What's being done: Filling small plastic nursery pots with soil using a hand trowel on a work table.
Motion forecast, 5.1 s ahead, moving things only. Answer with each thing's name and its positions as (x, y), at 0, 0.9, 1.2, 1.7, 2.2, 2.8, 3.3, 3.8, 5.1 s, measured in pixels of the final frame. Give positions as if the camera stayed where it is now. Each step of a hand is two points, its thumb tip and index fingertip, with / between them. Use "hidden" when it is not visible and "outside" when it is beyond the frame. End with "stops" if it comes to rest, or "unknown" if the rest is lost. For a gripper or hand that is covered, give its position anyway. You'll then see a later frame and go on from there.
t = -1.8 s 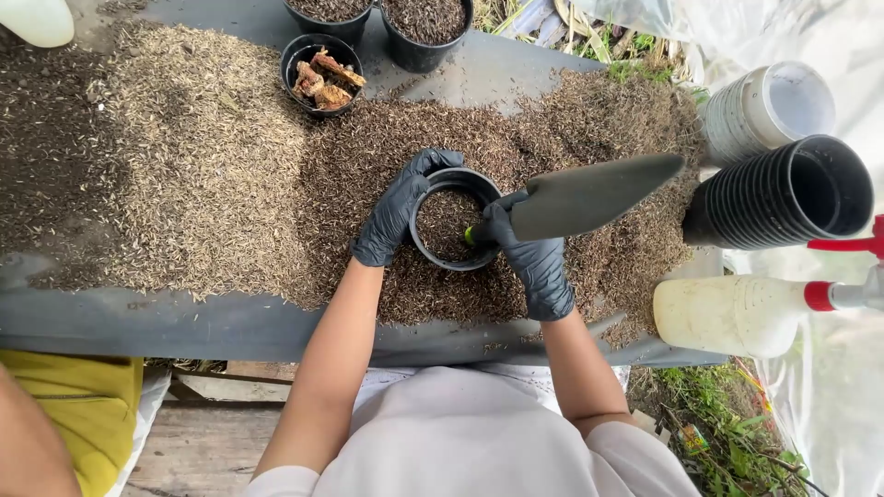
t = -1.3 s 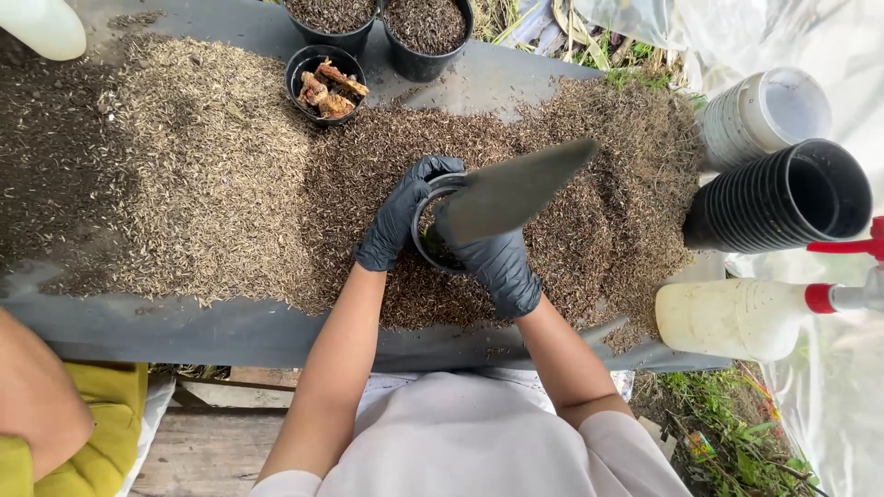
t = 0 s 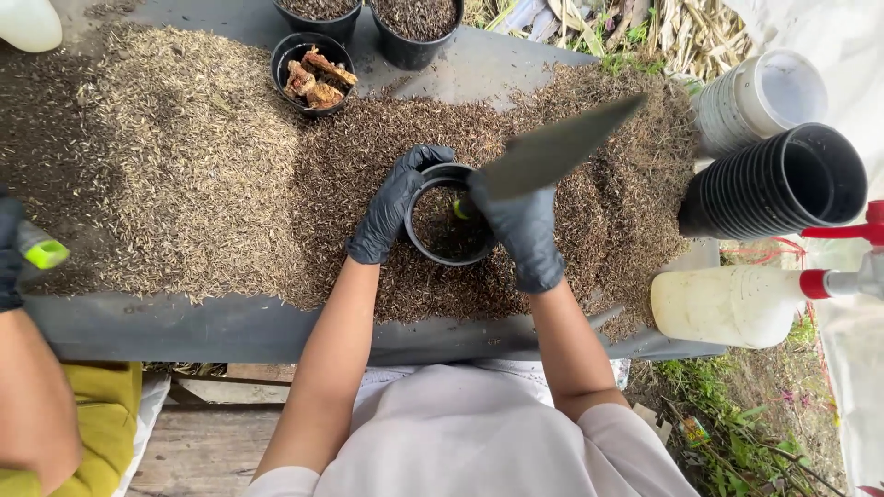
hand trowel with green and black handle: (532, 163) (648, 293) (559, 234) (566, 198) (537, 188) (556, 214) (541, 193) (567, 174) (508, 186)
left hand: (423, 181)/(452, 150) (414, 172)/(444, 153) (414, 184)/(445, 148) (422, 179)/(451, 150) (434, 180)/(460, 162) (426, 171)/(449, 153) (435, 168)/(459, 152) (454, 158)/(453, 132) (428, 169)/(453, 150)
right hand: (541, 158)/(546, 148) (668, 315)/(689, 316) (568, 249)/(573, 235) (580, 225)/(587, 199) (571, 206)/(574, 172) (575, 235)/(581, 212) (579, 223)/(582, 191) (576, 224)/(593, 196) (513, 181)/(513, 176)

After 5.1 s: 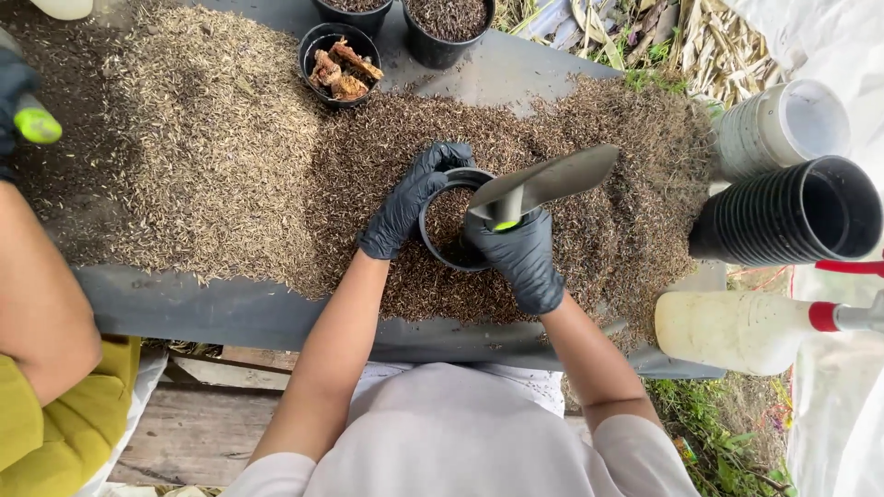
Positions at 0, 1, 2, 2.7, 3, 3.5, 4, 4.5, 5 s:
hand trowel with green and black handle: (525, 193) (585, 214) (697, 188) (592, 314) (572, 269) (550, 248) (562, 220) (589, 198) (594, 193)
left hand: (446, 169)/(472, 152) (475, 170)/(481, 143) (457, 183)/(483, 160) (454, 177)/(485, 159) (449, 182)/(477, 160) stops
right hand: (530, 188)/(530, 184) (492, 217)/(500, 210) (584, 201)/(615, 188) (601, 332)/(609, 340) (568, 288)/(580, 275) (570, 273)/(581, 251) (580, 264)/(599, 242) (591, 241)/(611, 221) (589, 236)/(595, 231)

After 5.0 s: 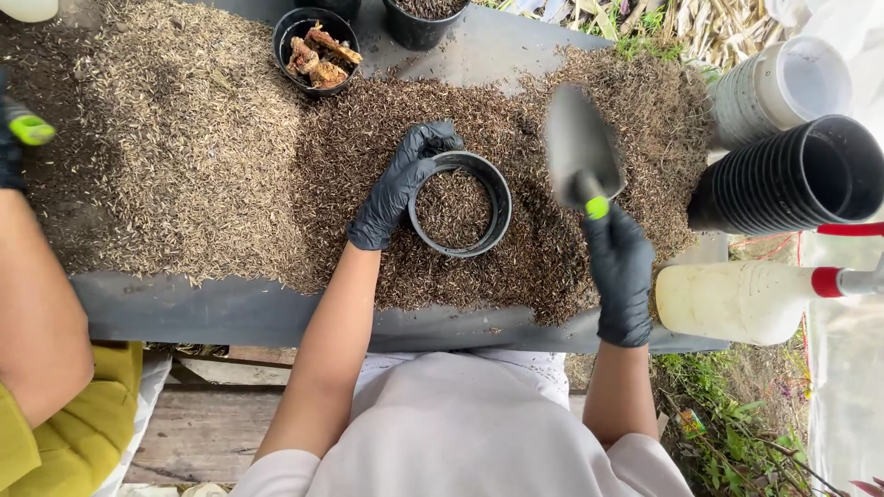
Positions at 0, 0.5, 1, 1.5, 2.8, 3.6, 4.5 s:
hand trowel with green and black handle: (586, 168) (534, 109) (524, 131) (544, 178) (586, 162) (497, 176) (530, 156)
left hand: (438, 169)/(450, 129) (439, 166)/(462, 145) (452, 159)/(462, 132) (443, 152)/(465, 167) (447, 172)/(460, 172) (438, 162)/(461, 150) (438, 164)/(467, 155)
right hand: (583, 213)/(589, 208) (471, 177)/(511, 133) (448, 170)/(503, 114) (490, 209)/(520, 184) (512, 182)/(531, 157) (441, 214)/(442, 200) (462, 187)/(465, 179)

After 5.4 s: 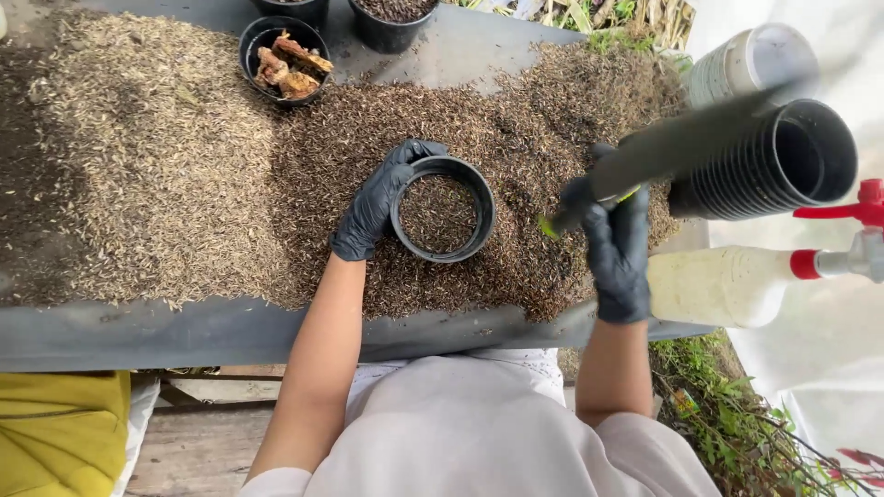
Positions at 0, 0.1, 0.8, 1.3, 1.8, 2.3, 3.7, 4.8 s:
hand trowel with green and black handle: (656, 157) (596, 184) (536, 220) (520, 207) (571, 171) (543, 203) (519, 212) (545, 145)
left hand: (412, 174)/(445, 151) (410, 175)/(443, 152) (410, 173)/(442, 147) (410, 159)/(439, 146) (418, 165)/(444, 149) (416, 169)/(442, 147) (405, 131)/(424, 95) (419, 158)/(444, 145)
right hand: (576, 202)/(593, 166) (608, 241)/(623, 212) (541, 249)/(543, 224) (558, 251)/(559, 220) (589, 212)/(591, 201) (557, 237)/(565, 221) (528, 261)/(536, 232) (461, 166)/(456, 169)

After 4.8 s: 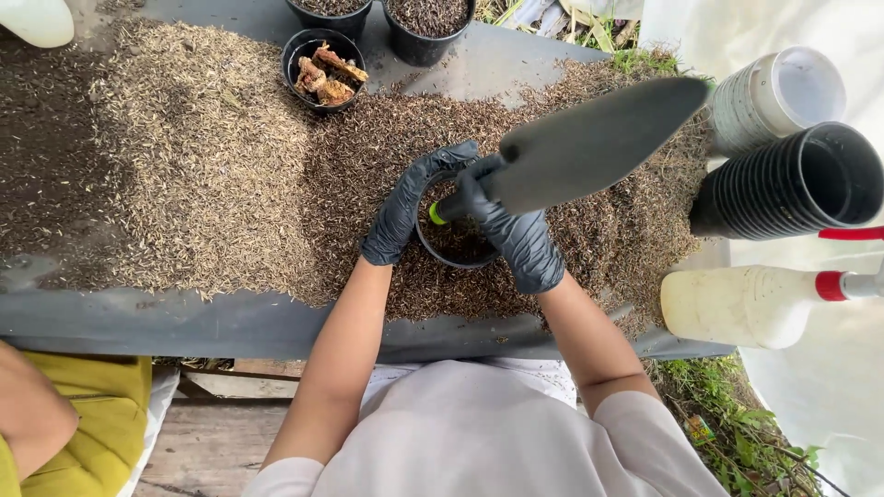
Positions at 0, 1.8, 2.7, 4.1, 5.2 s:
hand trowel with green and black handle: (566, 159) (555, 212) (676, 191) (557, 208) (578, 196)
right hand: (483, 176)/(477, 178) (503, 212)/(498, 195) (561, 183)/(563, 178) (588, 236)/(601, 204) (602, 231)/(610, 201)

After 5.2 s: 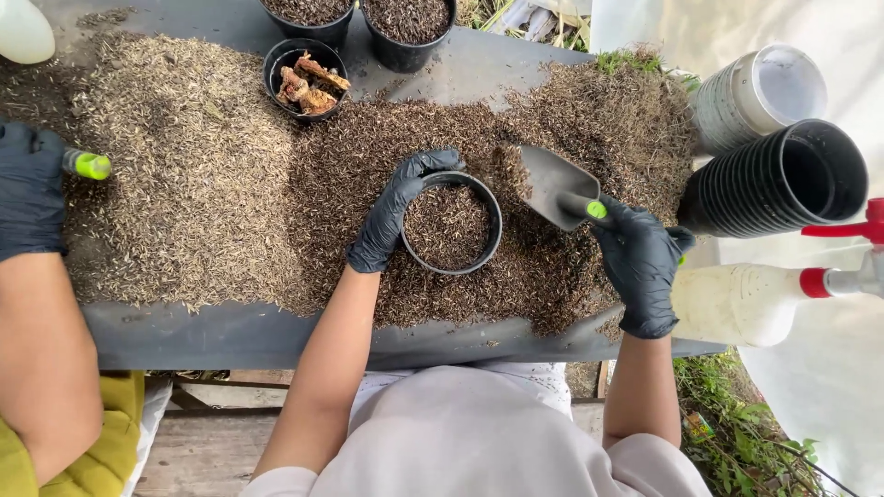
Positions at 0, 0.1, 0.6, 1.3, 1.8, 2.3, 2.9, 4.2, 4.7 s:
hand trowel with green and black handle: (566, 196) (566, 195) (524, 201) (529, 211) (529, 202) (519, 176) (528, 198) (535, 221) (551, 204)
right hand: (591, 230)/(598, 200) (594, 228)/(602, 197) (514, 219)/(525, 196) (609, 154)/(613, 138) (546, 248)/(570, 244) (537, 215)/(542, 187) (563, 243)/(574, 209) (554, 254)/(560, 232) (582, 255)/(588, 220)

